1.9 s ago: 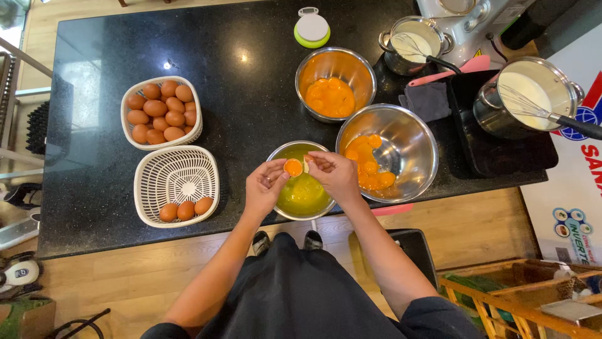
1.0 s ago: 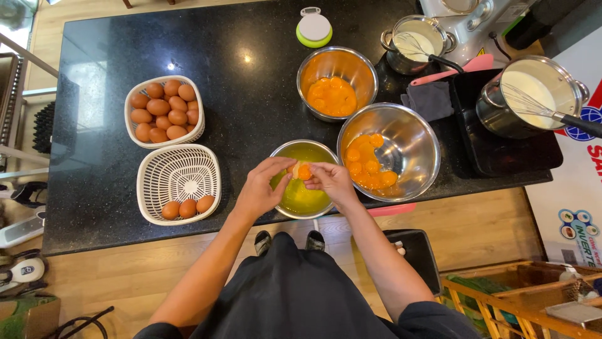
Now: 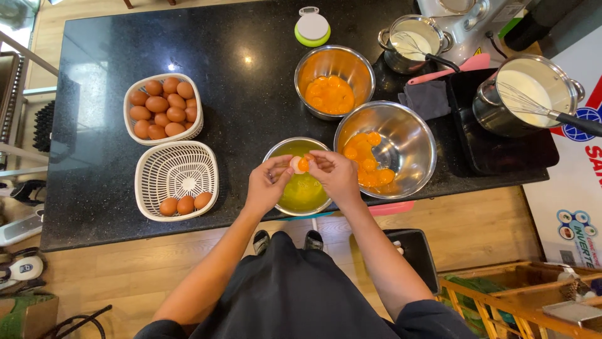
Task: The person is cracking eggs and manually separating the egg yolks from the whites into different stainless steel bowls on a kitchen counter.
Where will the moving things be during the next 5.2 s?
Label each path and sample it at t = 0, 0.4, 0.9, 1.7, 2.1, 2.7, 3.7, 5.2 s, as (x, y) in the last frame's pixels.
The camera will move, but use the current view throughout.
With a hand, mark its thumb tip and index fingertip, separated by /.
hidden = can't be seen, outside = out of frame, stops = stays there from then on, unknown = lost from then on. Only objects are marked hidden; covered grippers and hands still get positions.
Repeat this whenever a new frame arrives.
brown egg: (300, 165) (296, 166) (297, 166) (308, 158) (308, 164) (302, 163) (356, 155) hidden
brown egg: (202, 201) (202, 201) (202, 201) (202, 201) (202, 201) (202, 201) (202, 201) (184, 183)
left hand: (292, 171)/(292, 158) (286, 172)/(287, 158) (287, 171)/(289, 155) (286, 170)/(288, 156) (292, 170)/(292, 155) (292, 170)/(292, 155) (340, 160)/(340, 146) (196, 190)/(185, 187)
right hand: (309, 162)/(312, 152) (316, 168)/(320, 157) (310, 166)/(307, 162) (322, 153)/(316, 147) (322, 162)/(317, 155) (312, 165)/(311, 151) (387, 159)/(383, 154) (359, 185)/(362, 179)

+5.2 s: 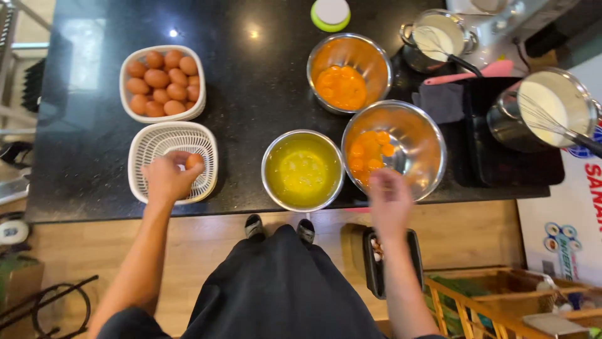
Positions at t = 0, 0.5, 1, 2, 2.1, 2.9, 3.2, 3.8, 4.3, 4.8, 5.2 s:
brown egg: (194, 163) (257, 170) (324, 177) (311, 165) (311, 165) (308, 164) (310, 163) (314, 162) stops
left hand: (205, 171)/(194, 167) (317, 200)/(312, 171) (305, 180)/(305, 165) (306, 167)/(304, 154) (305, 167)/(304, 155) (304, 166)/(301, 154) (304, 165)/(303, 153) (307, 162)/(306, 152) (304, 162)/(302, 149) stops
right hand: (374, 179)/(377, 172) (317, 205)/(314, 186) (319, 183)/(326, 164) (310, 170)/(314, 154) (310, 170)/(314, 154) (311, 170)/(314, 154) (314, 169)/(316, 152) (320, 168)/(321, 154) (323, 166)/(325, 150) stops

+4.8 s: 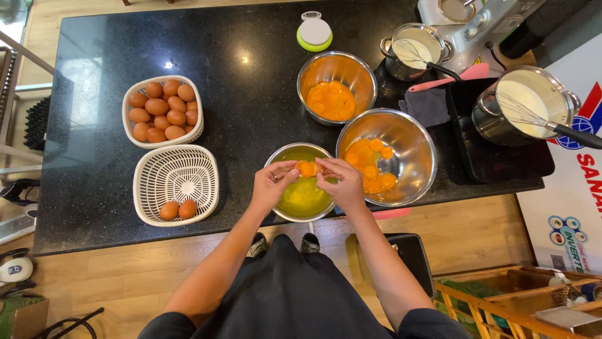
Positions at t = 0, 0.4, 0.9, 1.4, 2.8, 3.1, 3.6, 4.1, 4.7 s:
right hand: (318, 174)/(317, 159) (319, 173)/(318, 157) (318, 175)/(316, 161) (320, 173)/(316, 163) (319, 166)/(315, 153) (321, 164)/(319, 153) (321, 164)/(315, 162) (319, 163)/(312, 163) (334, 159)/(325, 160)

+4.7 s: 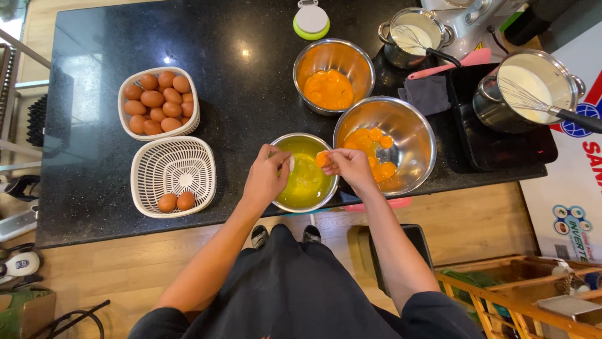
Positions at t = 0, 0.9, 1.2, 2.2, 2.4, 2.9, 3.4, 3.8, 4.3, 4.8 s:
brown egg: (318, 160) (302, 162) hidden hidden hidden hidden hidden hidden hidden hidden
brown egg: (185, 201) (185, 201) (185, 201) (186, 183) (207, 172) (310, 183) (319, 182) (316, 185) (321, 172) (308, 168)
small steel bowl of egg whites: (301, 172) (301, 172) (301, 172) (301, 172) (301, 172) (301, 172) (295, 172) (295, 173) (293, 163) (292, 160)
left hand: (287, 161)/(289, 154) (295, 159)/(294, 149) (308, 165)/(299, 146) (193, 188)/(172, 179) (209, 175)/(193, 165) (307, 185)/(300, 171) (313, 215)/(303, 178) (303, 216)/(302, 188) (292, 205)/(292, 185) (291, 180)/(282, 167)
right hand: (333, 152)/(324, 154) (311, 158)/(304, 156) (322, 159)/(314, 155) (460, 242)/(456, 247) (459, 252)/(451, 260) (363, 203)/(372, 194) (322, 195)/(323, 174) (322, 198)/(323, 176) (326, 183)/(328, 162) (318, 180)/(313, 160)

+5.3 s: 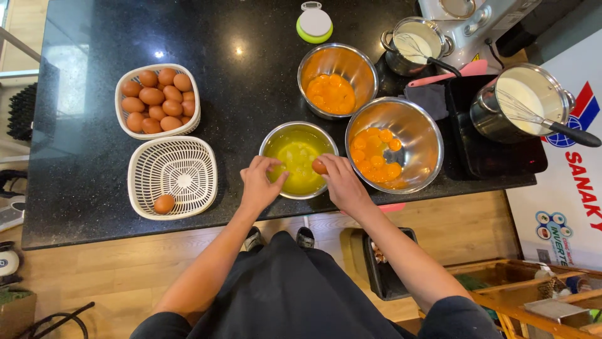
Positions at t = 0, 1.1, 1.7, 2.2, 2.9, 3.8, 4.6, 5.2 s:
brown egg: (320, 166) (299, 163) (302, 159) (303, 156) (304, 153) (314, 153) (303, 149) (303, 151)
left hand: (286, 176)/(280, 165) (302, 170)/(299, 155) (294, 164)/(292, 152) (292, 161)/(293, 150) (294, 158)/(293, 145) (303, 158)/(300, 142) (293, 155)/(290, 141) (302, 160)/(299, 144)
right hand: (324, 178)/(320, 158) (305, 168)/(306, 156) (313, 161)/(312, 149) (317, 158)/(315, 146) (317, 158)/(315, 149) (325, 155)/(324, 146) (318, 164)/(320, 151) (311, 160)/(313, 148)

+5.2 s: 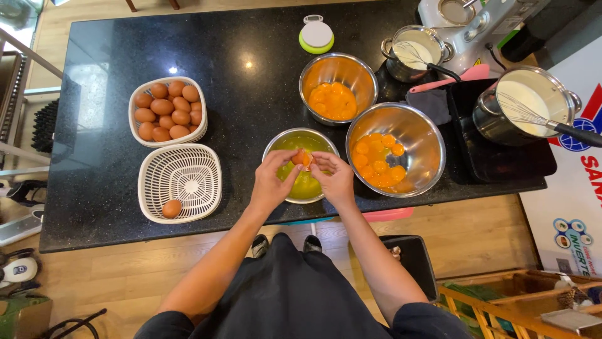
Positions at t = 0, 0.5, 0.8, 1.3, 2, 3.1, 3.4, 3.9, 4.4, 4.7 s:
left hand: (300, 166)/(296, 151) (290, 161)/(286, 148) (294, 162)/(290, 147) (295, 163)/(290, 148) (288, 161)/(284, 147) (298, 166)/(298, 148) (291, 160)/(287, 145) (291, 162)/(288, 149) (294, 163)/(293, 154) (294, 162)/(293, 155)
right hand: (311, 167)/(313, 154) (322, 161)/(321, 149) (320, 161)/(319, 152) (315, 157)/(314, 150) (316, 164)/(320, 159) (312, 166)/(310, 157) (317, 157)/(314, 147) stops

